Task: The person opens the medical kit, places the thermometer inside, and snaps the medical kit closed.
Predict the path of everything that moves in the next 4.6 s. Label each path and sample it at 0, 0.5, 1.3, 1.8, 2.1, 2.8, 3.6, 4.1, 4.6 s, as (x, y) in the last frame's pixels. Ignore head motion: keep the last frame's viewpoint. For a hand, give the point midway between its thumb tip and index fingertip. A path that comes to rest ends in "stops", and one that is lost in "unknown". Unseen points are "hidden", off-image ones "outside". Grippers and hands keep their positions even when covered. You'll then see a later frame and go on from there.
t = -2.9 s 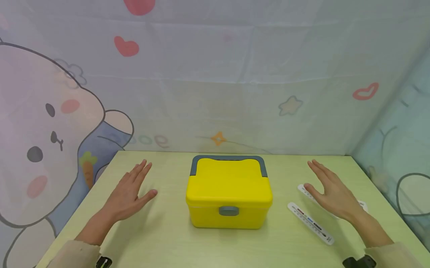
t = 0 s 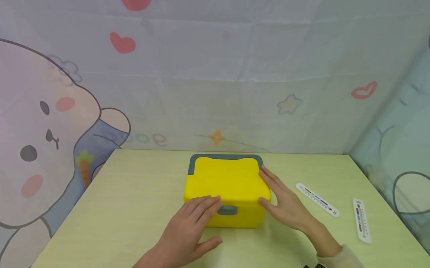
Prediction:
left hand: (221, 214) (225, 212) (219, 211) (219, 210) (219, 208) stops

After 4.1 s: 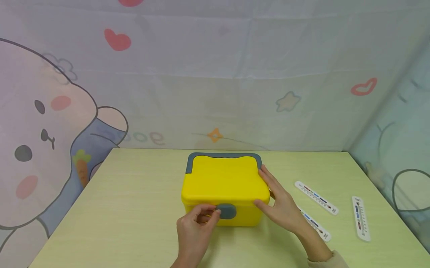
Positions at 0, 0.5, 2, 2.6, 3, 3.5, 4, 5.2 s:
left hand: (217, 205) (218, 205) (220, 211) (220, 213) (220, 213) (219, 213) (213, 213) (191, 180)

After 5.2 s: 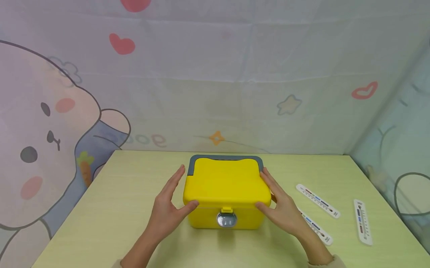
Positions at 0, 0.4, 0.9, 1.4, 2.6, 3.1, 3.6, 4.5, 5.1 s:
right hand: (253, 184) (253, 184) (254, 184) (256, 183) (257, 185) (257, 182) (257, 179) (267, 165) (265, 163)

